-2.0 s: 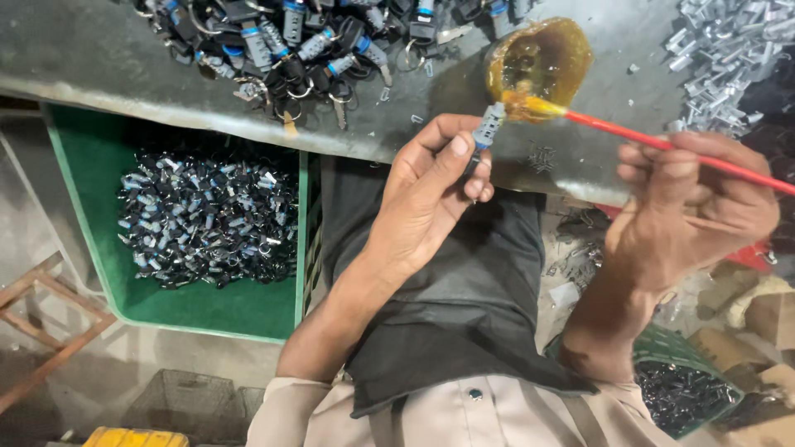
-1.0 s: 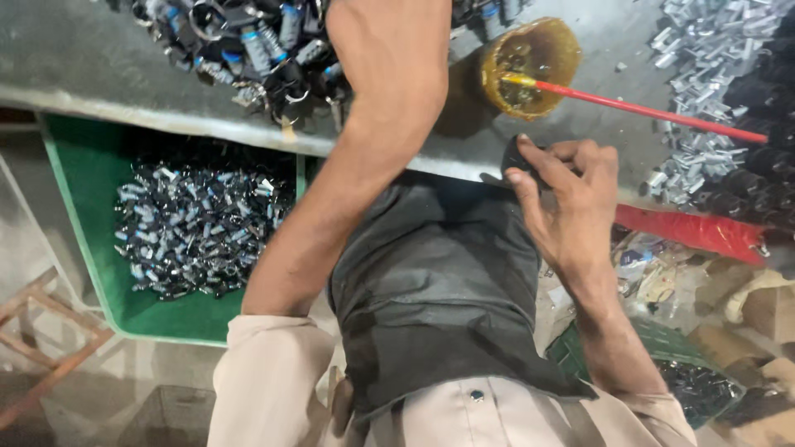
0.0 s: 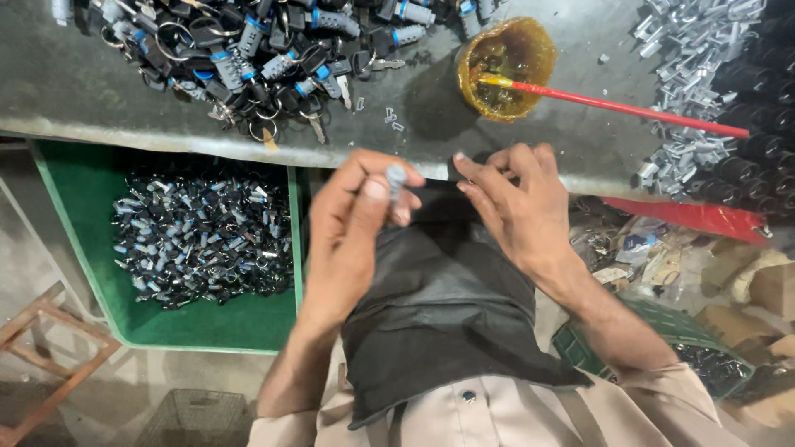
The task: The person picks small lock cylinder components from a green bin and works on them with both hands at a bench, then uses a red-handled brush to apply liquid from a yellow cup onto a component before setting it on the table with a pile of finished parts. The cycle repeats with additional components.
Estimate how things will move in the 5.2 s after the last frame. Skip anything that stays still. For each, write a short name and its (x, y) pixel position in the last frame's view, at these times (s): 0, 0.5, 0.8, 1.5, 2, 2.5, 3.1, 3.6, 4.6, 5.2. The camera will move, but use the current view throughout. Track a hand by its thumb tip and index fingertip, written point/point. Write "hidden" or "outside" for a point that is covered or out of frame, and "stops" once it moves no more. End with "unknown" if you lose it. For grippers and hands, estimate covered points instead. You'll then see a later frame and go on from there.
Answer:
red-handled brush: (615, 107) (615, 107) (615, 107) (615, 107) (615, 107) (615, 107) (688, 96) (673, 122) (634, 104) (634, 104)
grey lock cylinder with key: (395, 180) (463, 188) (463, 184) (457, 190) (458, 193) (464, 177) (468, 122) (474, 128) (451, 183) (463, 193)
left hand: (385, 180)/(410, 178) (452, 202)/(463, 181) (450, 194)/(467, 176) (442, 194)/(465, 178) (442, 196)/(465, 182) (445, 195)/(463, 168) (442, 139)/(457, 127) (442, 141)/(464, 133) (441, 193)/(452, 174) (445, 196)/(461, 192)
right hand: (465, 188)/(459, 160) (472, 199)/(489, 190) (472, 196)/(488, 190) (469, 204)/(488, 196) (470, 205)/(489, 197) (581, 138)/(595, 76) (672, 80)/(664, 65) (684, 106)/(681, 90) (479, 210)/(496, 200) (471, 205)/(491, 195)

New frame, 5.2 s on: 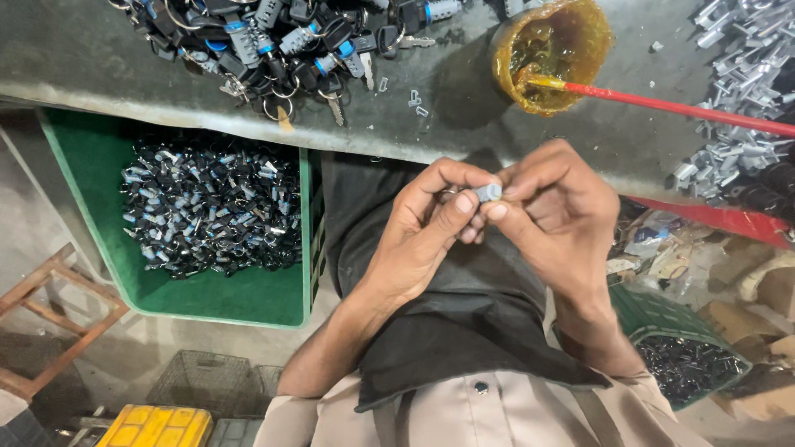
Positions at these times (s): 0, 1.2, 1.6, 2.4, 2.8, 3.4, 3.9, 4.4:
grey lock cylinder with key: (486, 194) (494, 130) hidden hidden hidden hidden hidden hidden
left hand: (467, 197)/(483, 192) (457, 145)/(477, 143) (313, 218)/(305, 203) unknown
right hand: (492, 205)/(514, 197) (685, 104)/(676, 98) (482, 233)/(480, 199) (456, 208)/(447, 176) (445, 193)/(452, 170) (458, 213)/(460, 175) (461, 217)/(457, 183) (465, 230)/(460, 198)

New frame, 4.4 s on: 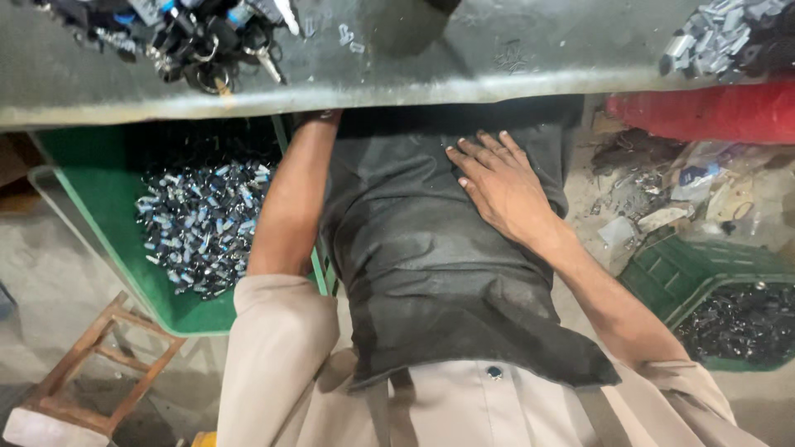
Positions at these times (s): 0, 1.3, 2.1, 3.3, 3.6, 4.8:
left hand: (374, 24)/outside (422, 140)/(419, 117) (450, 60)/(437, 59) (439, 67)/(435, 68) (443, 58)/(433, 54) (435, 63)/(425, 54)
right hand: (461, 181)/(450, 148) (471, 105)/(465, 85) (470, 79)/(478, 63) (465, 88)/(470, 71) (472, 74)/(476, 58) (469, 73)/(477, 58)

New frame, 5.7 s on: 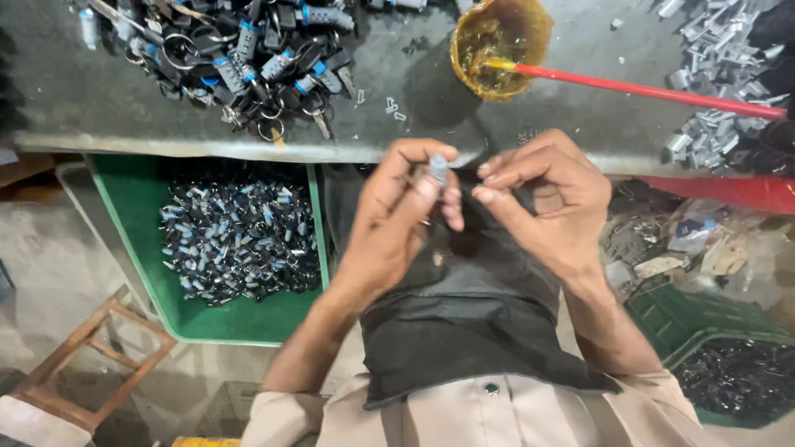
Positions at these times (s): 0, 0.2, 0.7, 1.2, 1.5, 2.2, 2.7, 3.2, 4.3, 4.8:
red-handled brush: (635, 89) (635, 89) (635, 89) (635, 89) (635, 89) (635, 89) (635, 89) (635, 89) (660, 100) (624, 79)
grey lock cylinder with key: (437, 171) (453, 176) (462, 187) (489, 188) (439, 164) (436, 164) (441, 169) (467, 178) (461, 90) hidden
left hand: (428, 179)/(441, 158) (444, 190)/(454, 168) (450, 195)/(464, 178) (466, 197)/(490, 181) (425, 170)/(448, 153) (420, 172)/(443, 151) (434, 181)/(446, 160) (456, 188)/(469, 169) (429, 103)/(456, 96) (289, 266)/(295, 249)
right hand: (483, 188)/(497, 179) (468, 192)/(480, 180) (478, 192)/(492, 184) (485, 193)/(505, 177) (532, 143)/(497, 112) (542, 144)/(517, 102) (506, 179)/(505, 149) (480, 191)/(494, 183) (691, 93)/(684, 90) (480, 181)/(474, 140)

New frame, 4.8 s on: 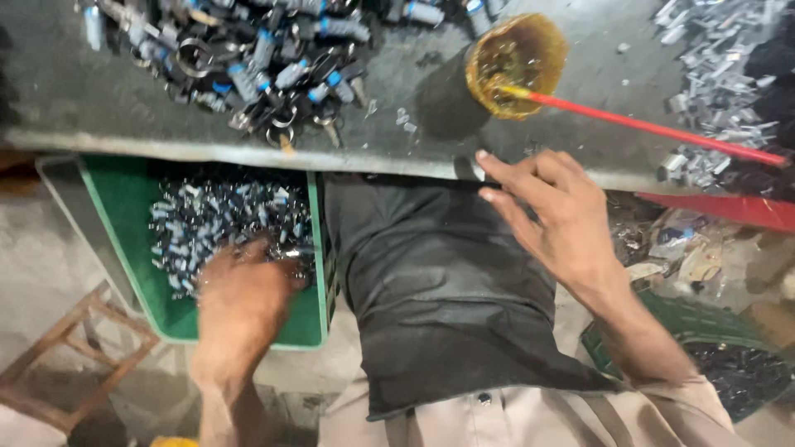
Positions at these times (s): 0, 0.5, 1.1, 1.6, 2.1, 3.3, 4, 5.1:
grey lock cylinder with key: hidden hidden hidden hidden hidden hidden (413, 131) (459, 185)
pile of lock cylinders with keys: (248, 60) (248, 60) outside outside outside (281, 58) stops
left hand: (294, 272)/(300, 255) outside (393, 69)/(409, 55) (348, 136)/(359, 113) outside outside (415, 138)/(411, 129) (434, 203)/(446, 178)
right hand: (487, 194)/(483, 155) (471, 198)/(471, 185) (500, 197)/(496, 201) (537, 208)/(549, 207) (546, 204)/(554, 200) (545, 193)/(550, 186) (506, 205)/(509, 198) (546, 172)/(597, 117)

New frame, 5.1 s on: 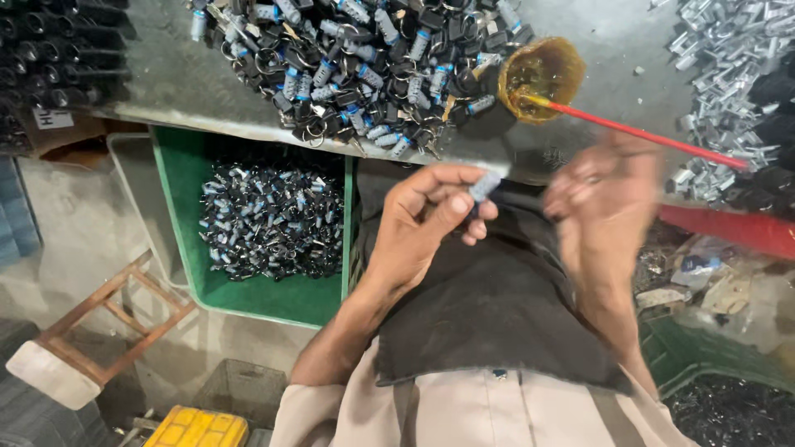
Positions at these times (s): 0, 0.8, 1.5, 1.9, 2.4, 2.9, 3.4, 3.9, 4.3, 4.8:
red-handled brush: (634, 132) (646, 115) (645, 122) (645, 122) (645, 122) (645, 122) (645, 122) (680, 136) (655, 113) (670, 106)
grey lock cylinder with key: (484, 185) (490, 141) hidden hidden hidden hidden hidden hidden hidden hidden
grey lock cylinder with key: hidden hidden hidden (409, 135) (467, 193) (473, 197) (488, 190) (502, 118) (417, 202) hidden
left hand: (462, 198)/(474, 179) (459, 151)/(484, 147) (477, 130)/(470, 118) (418, 136)/(431, 138) (451, 188)/(472, 184) (455, 194)/(478, 193) (467, 204)/(484, 183) (478, 129)/(497, 123) (406, 207)/(430, 184) (408, 160)/(396, 142)
right hand: (561, 180)/(610, 136) (650, 125)/(645, 114) (516, 187)/(517, 173) (532, 191)/(537, 185) (480, 205)/(491, 200) (484, 209)/(494, 201) (566, 171)/(623, 126) (701, 137)/(701, 129) (624, 139)/(619, 124) (588, 199)/(591, 160)

